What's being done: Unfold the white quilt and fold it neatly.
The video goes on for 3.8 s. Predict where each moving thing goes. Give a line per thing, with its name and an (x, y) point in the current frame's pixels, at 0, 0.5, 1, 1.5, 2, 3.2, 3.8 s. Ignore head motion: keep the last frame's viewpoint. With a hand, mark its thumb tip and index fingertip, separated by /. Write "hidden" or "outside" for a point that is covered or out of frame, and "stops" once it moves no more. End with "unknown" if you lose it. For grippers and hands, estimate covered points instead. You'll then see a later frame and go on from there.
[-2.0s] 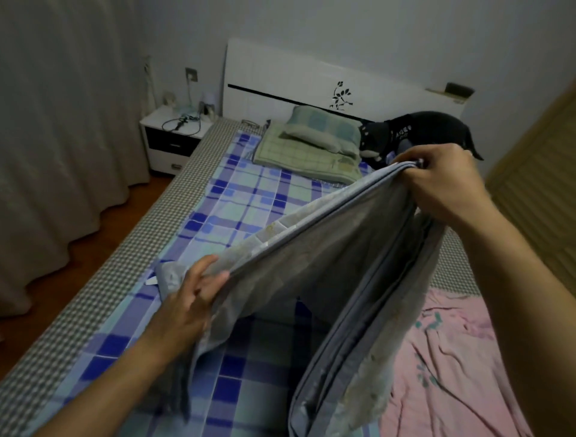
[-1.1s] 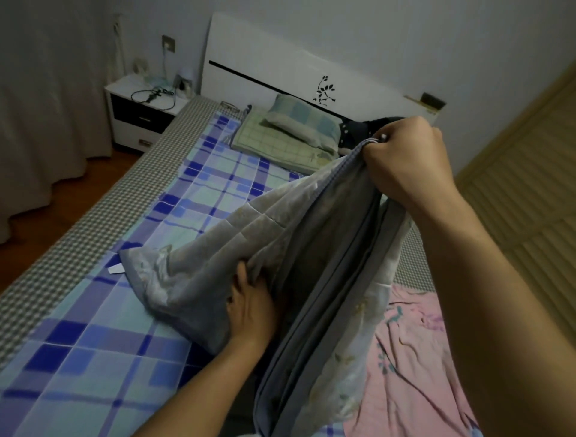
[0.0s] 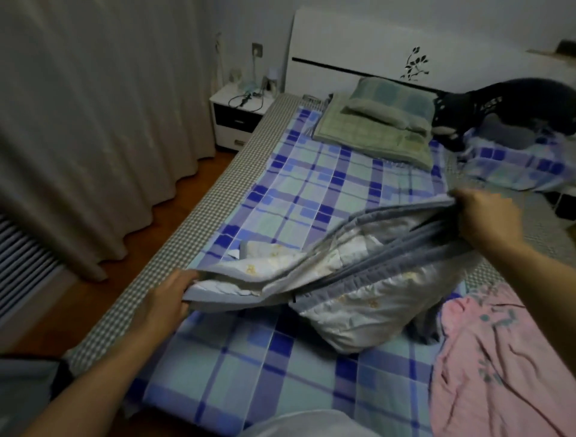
white floral quilt with gray trim: (347, 275) (332, 337) (337, 326) (339, 316) (322, 328) (328, 312) (324, 333)
left hand: (194, 305)/(194, 283) (153, 389)/(153, 393) (274, 380)/(288, 360) (306, 369)/(316, 359) (216, 343)/(215, 341) (300, 369)/(302, 375) (216, 318)/(220, 318)
right hand: (468, 215)/(458, 193) outside (355, 409)/(346, 380) (299, 396)/(323, 382) (383, 339)/(392, 361) (299, 396)/(308, 395) (422, 354)/(427, 351)

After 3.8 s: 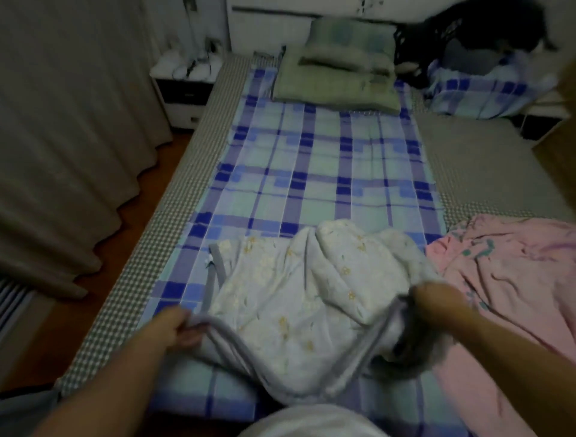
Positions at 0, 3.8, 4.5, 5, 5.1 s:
white floral quilt with gray trim: (315, 302) (345, 254) (279, 248) (343, 261) (341, 261)
left hand: (203, 311)/(206, 310) (174, 281)/(173, 285) (169, 313)/(181, 298) (178, 318)/(184, 303) unknown
right hand: (413, 301)/(418, 296) (555, 308)/(556, 308) (381, 301)/(377, 297) (554, 342)/(547, 335) unknown

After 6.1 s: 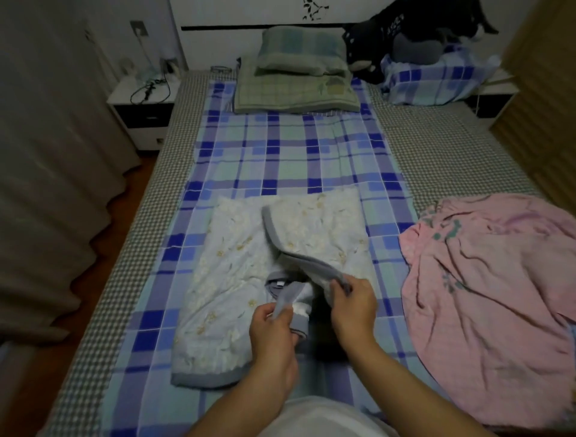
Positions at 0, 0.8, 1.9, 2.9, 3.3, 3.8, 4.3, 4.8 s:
white floral quilt with gray trim: (275, 270) (267, 283) (274, 267) (348, 231) (532, 53) outside (486, 84) (358, 80)
left hand: (288, 306)/(285, 304) (300, 328)/(294, 322) (294, 289)/(291, 290) (383, 165)/(374, 139) outside outside (382, 169)/(387, 123) (325, 227)/(308, 222)
right hand: (335, 281)/(334, 281) (310, 329)/(301, 315) (321, 329)/(304, 289) (492, 39)/(482, 9) unknown

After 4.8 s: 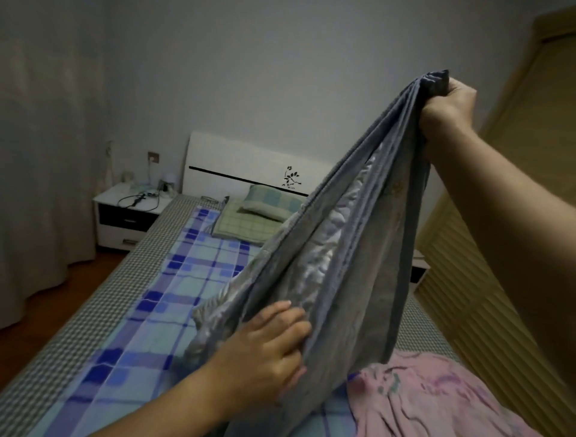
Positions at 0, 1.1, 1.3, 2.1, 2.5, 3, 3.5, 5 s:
white floral quilt with gray trim: (333, 270) (299, 290) (298, 288) (280, 298) (283, 302) (283, 313) (260, 383) (279, 421)
left hand: (305, 362)/(292, 355) (274, 325)/(254, 301) (226, 330)/(228, 301) (192, 400)/(223, 375) outside/(272, 394) (172, 342)/(172, 331) (140, 358)/(138, 359) (179, 344)/(178, 343)
right hand: (425, 97)/(412, 86) (370, 132)/(356, 124) (376, 133)/(364, 127) (356, 148)/(344, 144) (352, 155)/(340, 151) (388, 183)/(381, 177) (391, 328)/(391, 329) (378, 374)/(379, 363)

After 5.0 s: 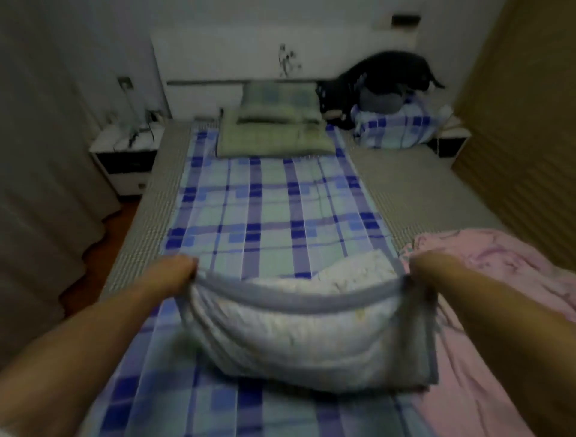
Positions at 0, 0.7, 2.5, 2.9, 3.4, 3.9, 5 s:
white floral quilt with gray trim: (311, 324) (275, 39) (261, 236) (252, 212) (252, 329) (248, 338) (245, 344)
left hand: (193, 275)/(193, 274) (16, 37)/(30, 38) (90, 192)/(93, 184) (19, 249)/(24, 232) outside outside outside/(225, 434)
right hand: (413, 265)/(414, 252) (510, 69)/(513, 63) (391, 177)/(382, 173) (439, 213)/(426, 198) (364, 419)/(364, 421) outside (350, 423)/(370, 419)

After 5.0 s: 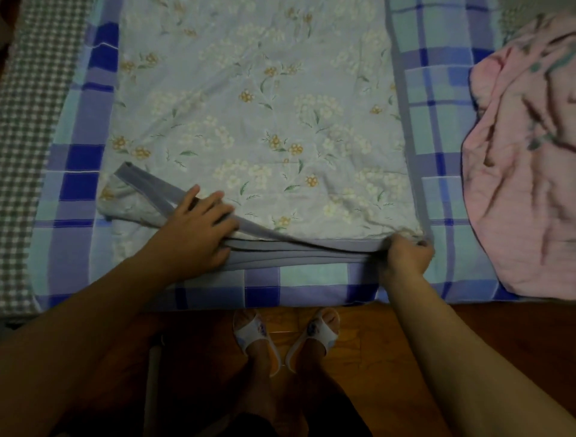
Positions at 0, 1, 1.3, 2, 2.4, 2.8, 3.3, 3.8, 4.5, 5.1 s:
white floral quilt with gray trim: (261, 122) (263, 128) (261, 128) (272, 101) (271, 116) (275, 122) (271, 120) (271, 124) (272, 127) (276, 127)
left hand: (230, 245)/(232, 227) (238, 260)/(233, 239) (235, 252)/(238, 231) (241, 148)/(237, 136) (233, 275)/(245, 257) (200, 288)/(210, 272) (214, 274)/(220, 257) (265, 259)/(269, 250) (147, 274)/(160, 281) (129, 277)/(96, 267)
right hand: (392, 237)/(414, 236) (416, 240)/(427, 242) (416, 237)/(428, 242) (401, 154)/(420, 134) (345, 230)/(338, 221) (400, 297)/(389, 268) (362, 261)/(355, 243) (316, 253)/(312, 242) (374, 260)/(375, 264) (409, 254)/(425, 255)

